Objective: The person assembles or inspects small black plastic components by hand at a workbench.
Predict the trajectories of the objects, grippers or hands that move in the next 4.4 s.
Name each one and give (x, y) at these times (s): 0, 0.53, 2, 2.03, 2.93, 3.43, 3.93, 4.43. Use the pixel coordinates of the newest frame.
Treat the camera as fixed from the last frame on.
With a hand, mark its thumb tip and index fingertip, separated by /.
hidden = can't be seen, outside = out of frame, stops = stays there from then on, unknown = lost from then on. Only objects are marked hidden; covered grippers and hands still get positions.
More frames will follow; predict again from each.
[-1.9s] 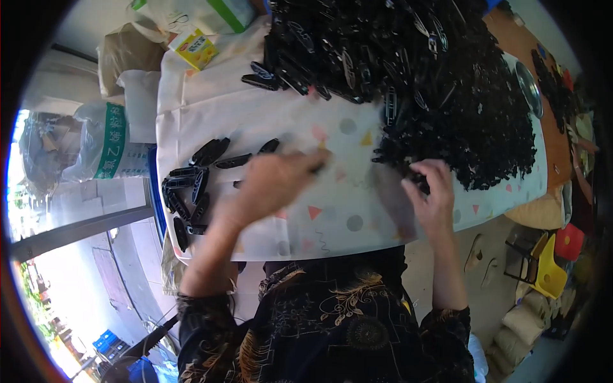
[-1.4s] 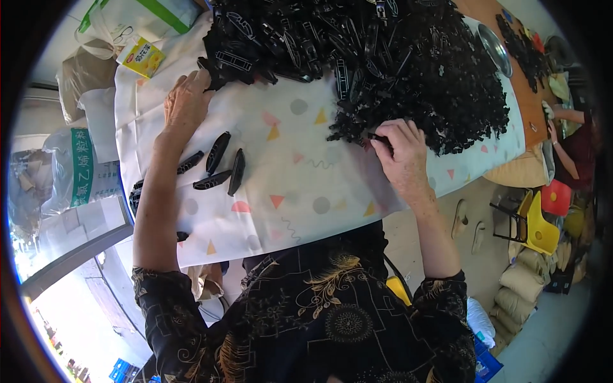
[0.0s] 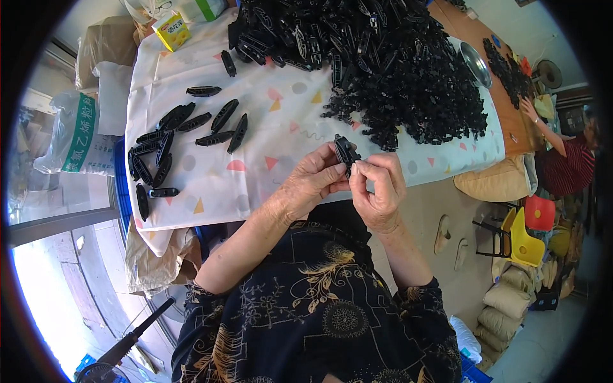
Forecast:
black oval plastic clip: (343, 153) (337, 155) (264, 138) stops
black oval plastic clip: (228, 63) (228, 63) (215, 59) (216, 60) (330, 133) (335, 143) (331, 139) (333, 138)
small black plastic insert: hidden hidden (347, 113) (349, 112) (340, 135) hidden hidden hidden
left hand: (344, 164)/(352, 147) (340, 177)/(341, 148) (225, 68)/(215, 63) (224, 68)/(215, 63) (330, 139)/(328, 124) (331, 165)/(330, 135) (331, 165)/(328, 135) (333, 165)/(334, 129)
right hand: (354, 165)/(361, 166) (342, 166)/(347, 151) (347, 119)/(350, 113) (349, 118)/(353, 112) (340, 143)/(342, 140) (352, 156)/(348, 153) (341, 152)/(339, 128) (333, 153)/(331, 143)

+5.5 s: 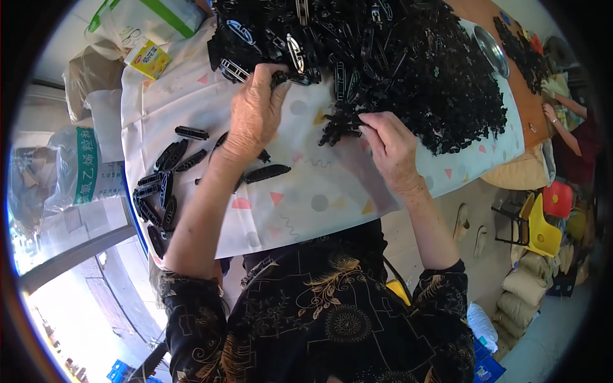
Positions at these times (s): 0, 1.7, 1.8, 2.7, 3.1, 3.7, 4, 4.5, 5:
black oval plastic clip: (278, 79) (350, 184) (349, 183) (342, 172) (345, 170) (348, 168) (327, 176) (292, 214) (292, 214)
black oval plastic clip: hidden (245, 112) (245, 112) (245, 112) (245, 112) (245, 112) (245, 112) (255, 109) (348, 170)
small black plastic insert: hidden hidden hidden hidden hidden hidden hidden (354, 134) (376, 173)
small black plastic insert: (361, 123) (360, 183) (360, 183) hidden hidden hidden hidden hidden hidden
left hand: (287, 85)/(279, 74) (351, 191)/(349, 158) (355, 196)/(350, 159) (357, 194)/(342, 149) (352, 193)/(342, 148) (346, 191)/(342, 149) (329, 192)/(329, 153) (245, 114)/(250, 105) (334, 158)/(343, 146)
right hand: (365, 127)/(367, 119) (360, 194)/(365, 192) (361, 193)/(366, 191) (354, 178)/(354, 175) (355, 175)/(356, 175) (343, 179)/(340, 159) (335, 180)/(331, 161) (360, 142)/(362, 133) (387, 179)/(388, 181)

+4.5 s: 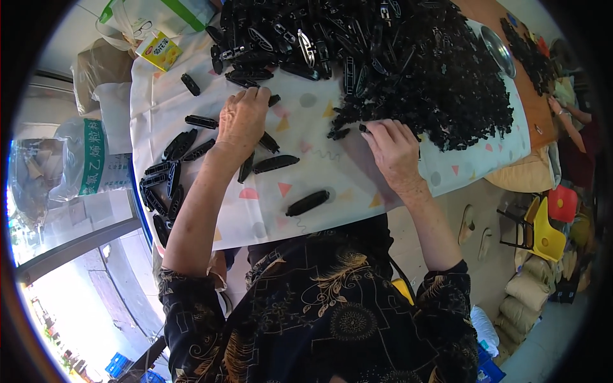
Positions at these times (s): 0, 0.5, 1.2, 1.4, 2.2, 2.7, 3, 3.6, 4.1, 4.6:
black oval plastic clip: (307, 203) (307, 203) (307, 203) (307, 203) (307, 203) (283, 197) hidden hidden hidden hidden
black oval plastic clip: (268, 101) (358, 161) (369, 173) (366, 167) (373, 185) (338, 186) hidden hidden hidden hidden
small black plastic insert: (364, 128) (385, 165) (376, 180) (372, 175) hidden hidden hidden hidden hidden hidden
left hand: (258, 106)/(263, 97) (345, 149)/(353, 139) (365, 176)/(367, 155) (362, 175)/(365, 154) (378, 202)/(372, 164) (342, 191)/(347, 180) (284, 146)/(280, 135) (157, 149)/(149, 140) (200, 115)/(192, 104) (176, 98)/(185, 77)
right hand: (369, 137)/(371, 128) (396, 172)/(396, 173) (381, 180)/(384, 184) (376, 178)/(379, 180) (375, 194)/(375, 176) (362, 171)/(363, 151) (343, 144)/(342, 130) (346, 140)/(348, 130) (349, 139)/(350, 132) (357, 133)/(354, 126)

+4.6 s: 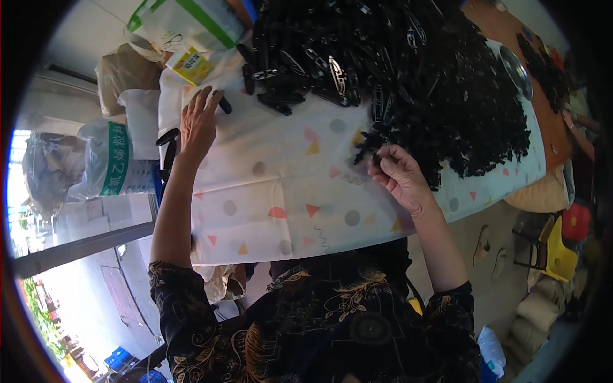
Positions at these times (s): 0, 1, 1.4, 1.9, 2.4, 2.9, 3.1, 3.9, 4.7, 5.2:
black oval plastic clip: (223, 103) (293, 197) (300, 211) (312, 244) (283, 241) (306, 242) (250, 238) hidden hidden hidden
small black plastic insert: (376, 159) (353, 175) (312, 221) hidden hidden hidden hidden hidden hidden hidden
left hand: (206, 113)/(215, 93) (304, 200)/(298, 183) (316, 218)/(298, 192) (330, 242)/(318, 221) (302, 250)/(278, 218) (320, 249)/(299, 220) (258, 240)/(239, 221) (184, 147)/(171, 138) (246, 108)/(244, 90) (282, 102)/(281, 94)
right hand: (383, 159)/(380, 152) (358, 181)/(358, 176) (320, 221)/(320, 218) (322, 250)/(316, 250) (294, 247)/(281, 221) (308, 246)/(297, 231) (284, 240)/(274, 225) (301, 226)/(294, 222) (376, 161)/(368, 153) (367, 169)/(366, 164)

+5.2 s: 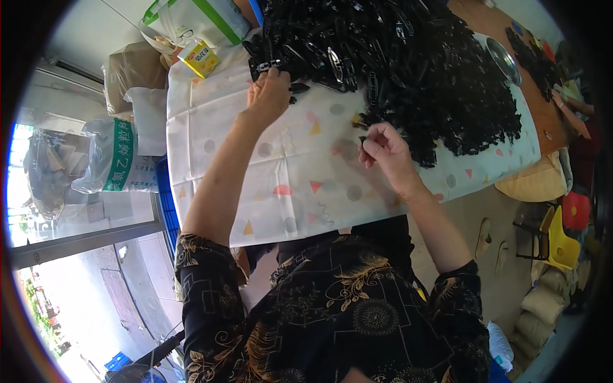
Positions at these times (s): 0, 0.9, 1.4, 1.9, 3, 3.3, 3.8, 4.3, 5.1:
black oval plastic clip: (284, 98) (345, 167) (345, 180) (343, 164) (317, 174) (338, 202) (350, 203) (352, 196) (342, 175)
black oval plastic clip: (298, 88) (298, 88) (298, 88) (298, 88) (327, 150) (357, 176) (370, 180) (368, 167) (362, 162)
small black plastic insert: (363, 141) (356, 179) hidden hidden hidden hidden hidden hidden hidden
small black plastic insert: hidden hidden hidden hidden (381, 171) (381, 180) (381, 171) (377, 174) (364, 162)
left hand: (284, 92)/(284, 85) (356, 184)/(342, 156) (354, 189)/(347, 159) (349, 185)/(344, 147) (322, 144)/(325, 136) (350, 171)/(357, 162) (364, 184)/(364, 174) (364, 177)/(361, 165) (360, 176)/(356, 149)
right hand: (365, 148)/(364, 142) (366, 180)/(366, 178) (361, 181)/(355, 176) (343, 174)/(338, 161) (396, 173)/(394, 173) (396, 184)/(395, 181) (392, 178)/(392, 175) (382, 178)/(383, 176) (364, 171)/(363, 153)

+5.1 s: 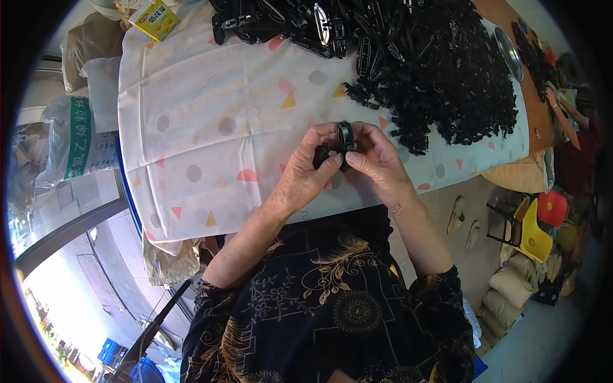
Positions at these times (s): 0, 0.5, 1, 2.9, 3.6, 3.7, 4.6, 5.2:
black oval plastic clip: (320, 156) (312, 148) (314, 153) (328, 180) (316, 177) (309, 175) (211, 159) (162, 152)
black oval plastic clip: (345, 142) (325, 129) (331, 133) (342, 159) (327, 154) (320, 152) (263, 118) (229, 99)
small black plastic insert: (349, 146) (340, 136) hidden hidden hidden hidden hidden hidden
left hand: (342, 159)/(339, 127) (332, 154)/(316, 113) (334, 158)/(320, 115) (338, 178)/(338, 142) (332, 180)/(322, 139) (325, 174)/(314, 131) (257, 92)/(275, 70) (302, 85)/(298, 72)
right hand: (348, 156)/(348, 133) (342, 145)/(348, 135) (341, 148)/(348, 139) (342, 173)/(352, 174) (329, 166)/(327, 146) (319, 167)/(312, 146) (371, 113)/(375, 105) (405, 165)/(409, 165)

